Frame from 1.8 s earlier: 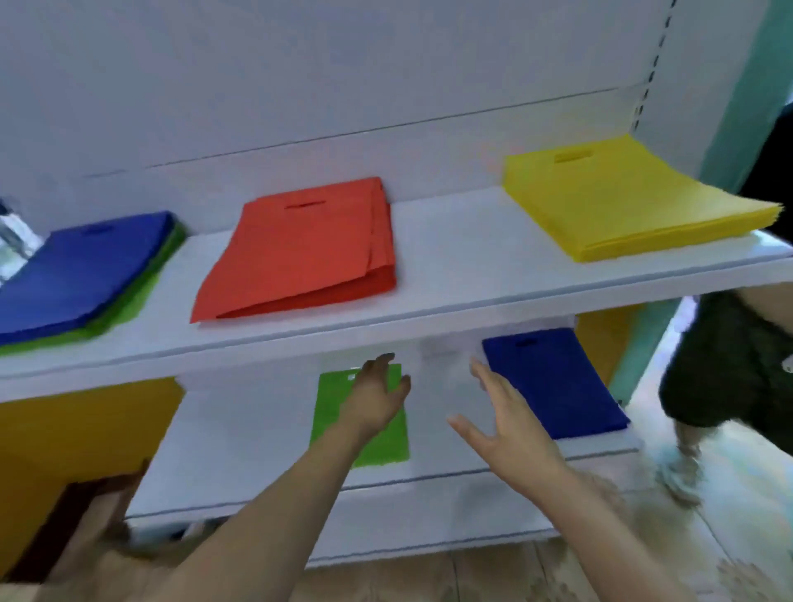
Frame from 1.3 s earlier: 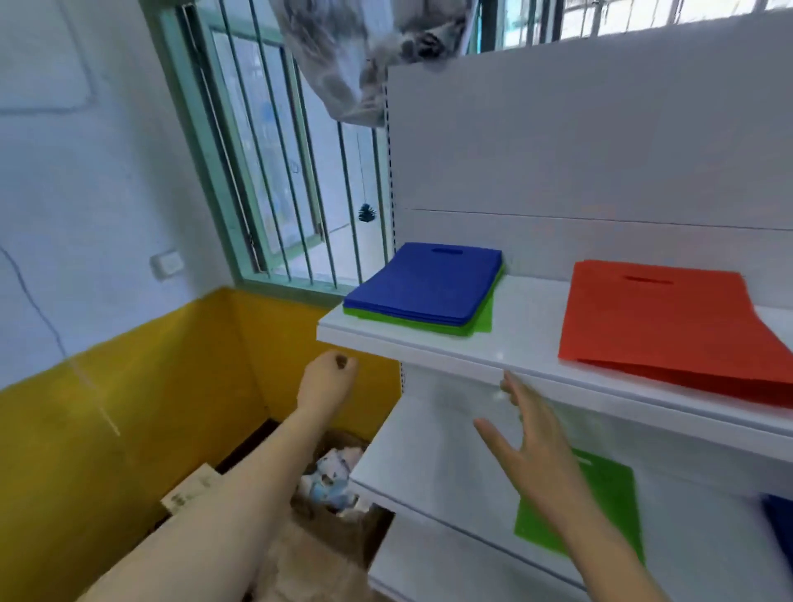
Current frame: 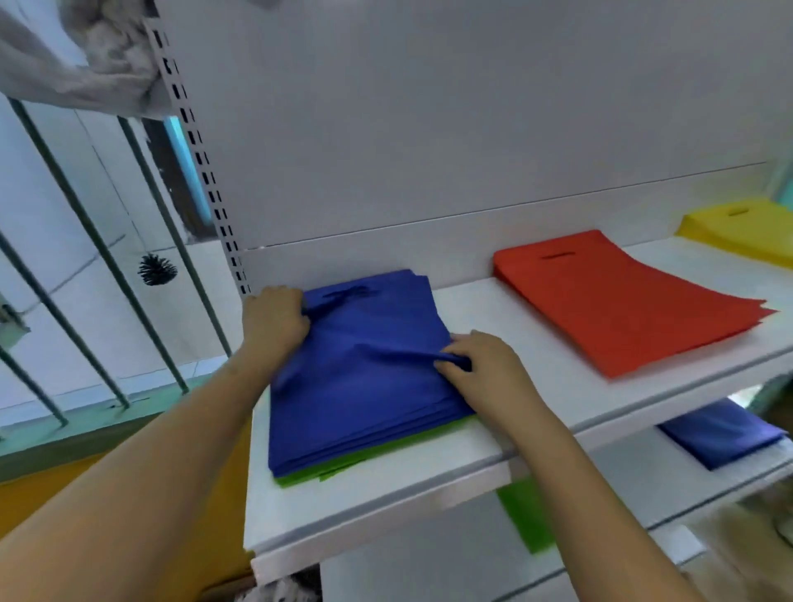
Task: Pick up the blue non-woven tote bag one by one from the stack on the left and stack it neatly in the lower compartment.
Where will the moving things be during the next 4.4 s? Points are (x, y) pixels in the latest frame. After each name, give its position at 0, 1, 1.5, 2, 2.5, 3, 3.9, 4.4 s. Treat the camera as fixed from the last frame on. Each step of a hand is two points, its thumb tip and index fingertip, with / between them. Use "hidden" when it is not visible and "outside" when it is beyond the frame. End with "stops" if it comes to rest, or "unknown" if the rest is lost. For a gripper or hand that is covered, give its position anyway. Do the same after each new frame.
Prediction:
blue non-woven tote bag: (362, 366) outside outside (737, 425) (702, 409) (693, 408) (712, 400) (712, 400)
left hand: (294, 317)/(296, 315) outside (707, 429)/(697, 435) (663, 399)/(665, 399) (654, 385)/(656, 388) (663, 394)/(647, 392) (727, 379)/(693, 364) (697, 453)/(675, 431)
right hand: (438, 360)/(434, 366) outside outside outside (769, 439)/(768, 411) (764, 440)/(768, 425) outside/(787, 374) outside/(771, 433)

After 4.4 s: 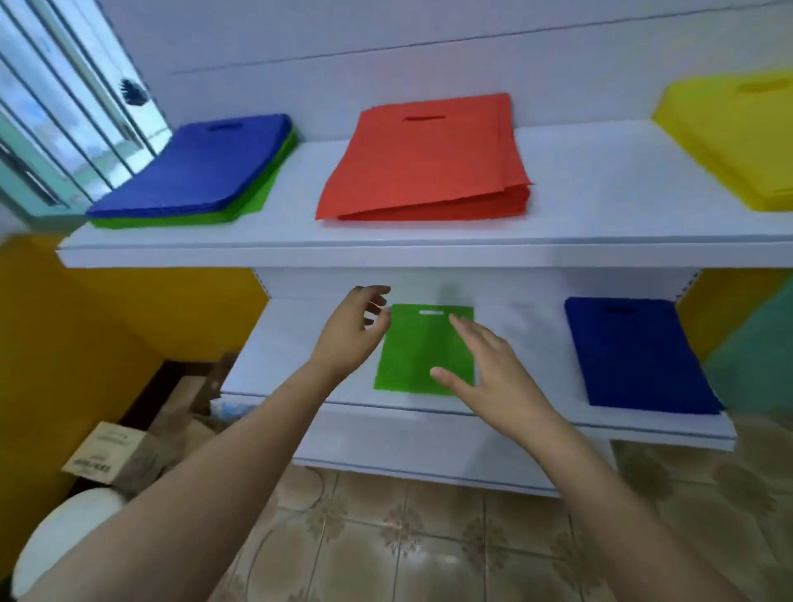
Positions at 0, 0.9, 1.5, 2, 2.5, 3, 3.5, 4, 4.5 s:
blue non-woven tote bag: (201, 165) (201, 165) (192, 172) (182, 156) (293, 223) (627, 504) (685, 476) (679, 398) (636, 355)
left hand: (388, 310)/(390, 291) (145, 129)/(144, 110) (201, 145)/(196, 136) (176, 110)/(163, 102) (270, 89)/(285, 107) (576, 386)/(585, 346) (620, 390)/(622, 381) (599, 362)/(601, 354) (585, 313)/(574, 310)
right hand: (432, 368)/(452, 312) (185, 171)/(216, 138) (169, 177)/(230, 162) (212, 169)/(222, 160) (315, 320)/(301, 370) outside outside (751, 473)/(744, 472) (721, 399)/(721, 395)

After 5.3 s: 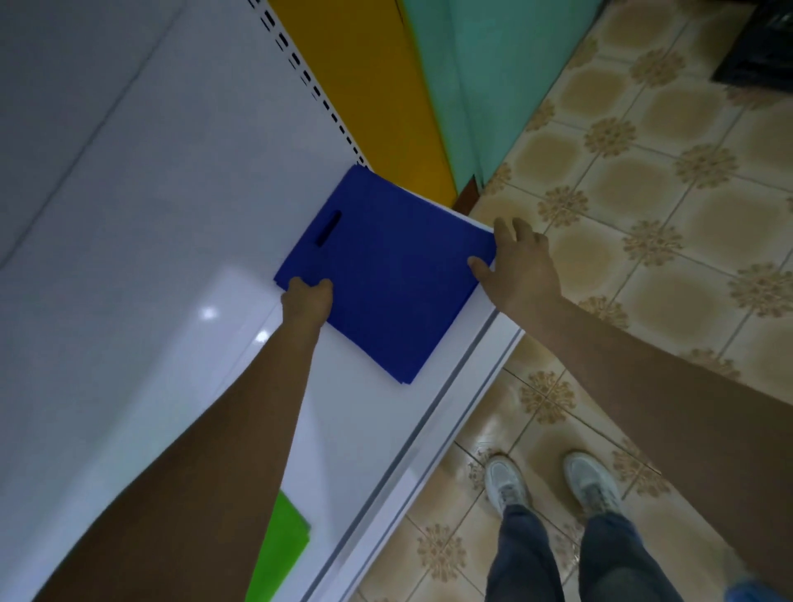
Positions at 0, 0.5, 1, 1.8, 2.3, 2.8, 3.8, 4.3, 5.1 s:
blue non-woven tote bag: (387, 268) (361, 288) (361, 288) (361, 288) (361, 288) (361, 288) (361, 288) (361, 288) hidden
blue non-woven tote bag: hidden hidden hidden hidden hidden hidden hidden (589, 579) (379, 270)
left hand: (325, 281)/(304, 277) (247, 453)/(227, 431) outside unknown
right hand: (472, 253)/(503, 216) (313, 513)/(323, 380) unknown

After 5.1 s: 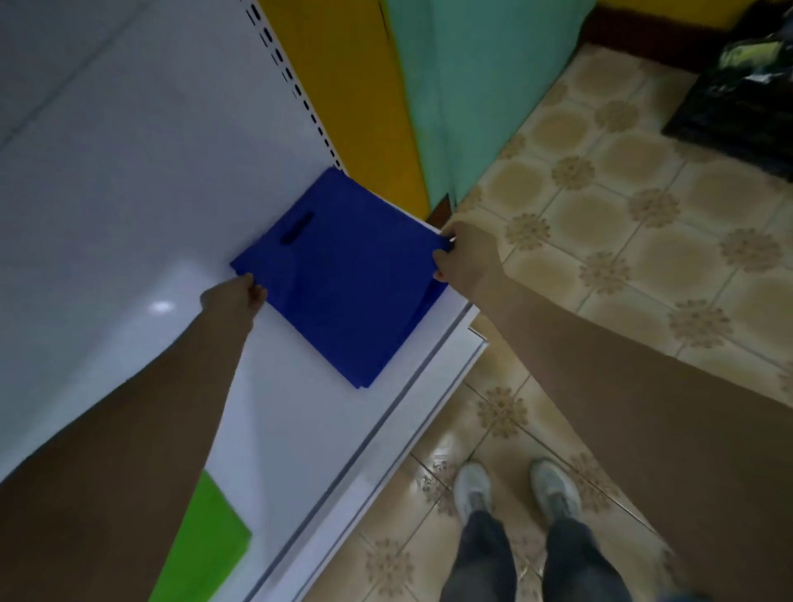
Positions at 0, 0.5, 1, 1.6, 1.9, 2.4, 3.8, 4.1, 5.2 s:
blue non-woven tote bag: (347, 273) (347, 273) (322, 264) stops
left hand: (251, 276)/(249, 277) (271, 290)/(276, 282) (209, 402)/(178, 374) unknown
right hand: (447, 256)/(444, 251) (445, 263)/(455, 245) (282, 488)/(298, 382) unknown

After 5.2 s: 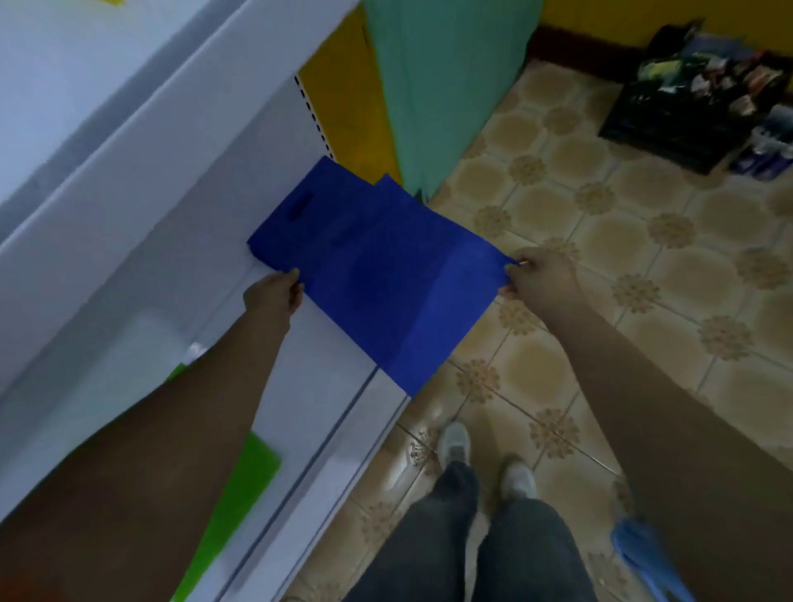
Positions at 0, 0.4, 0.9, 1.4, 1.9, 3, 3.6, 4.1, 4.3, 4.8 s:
blue non-woven tote bag: (403, 283) (354, 240) (343, 245) stops
left hand: (300, 272)/(297, 275) (245, 254)/(252, 254) (289, 242)/(264, 244) (295, 350)/(260, 332) unknown
right hand: (516, 271)/(504, 273) (442, 226)/(441, 212) (422, 233)/(438, 197) (406, 370)/(407, 255) unknown

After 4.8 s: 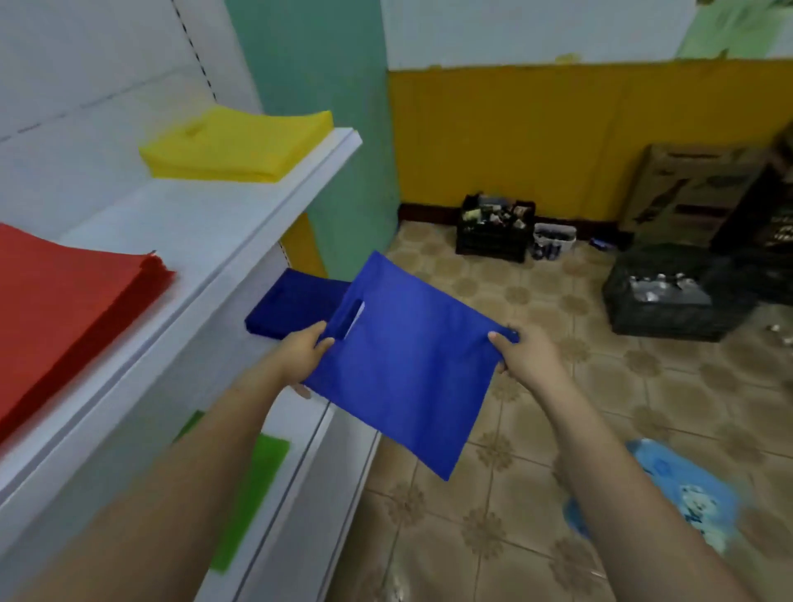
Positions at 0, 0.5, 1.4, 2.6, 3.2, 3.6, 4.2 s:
blue non-woven tote bag: (409, 360) (365, 313) (310, 313) (306, 316) (306, 316) hidden hidden
left hand: (333, 335)/(339, 332) (306, 325)/(301, 328) (274, 322)/(265, 332) (235, 462)/(199, 477) outside unknown
right hand: (493, 330)/(499, 323) (418, 281)/(417, 288) (356, 286)/(359, 289) (290, 427)/(262, 409) outside outside outside

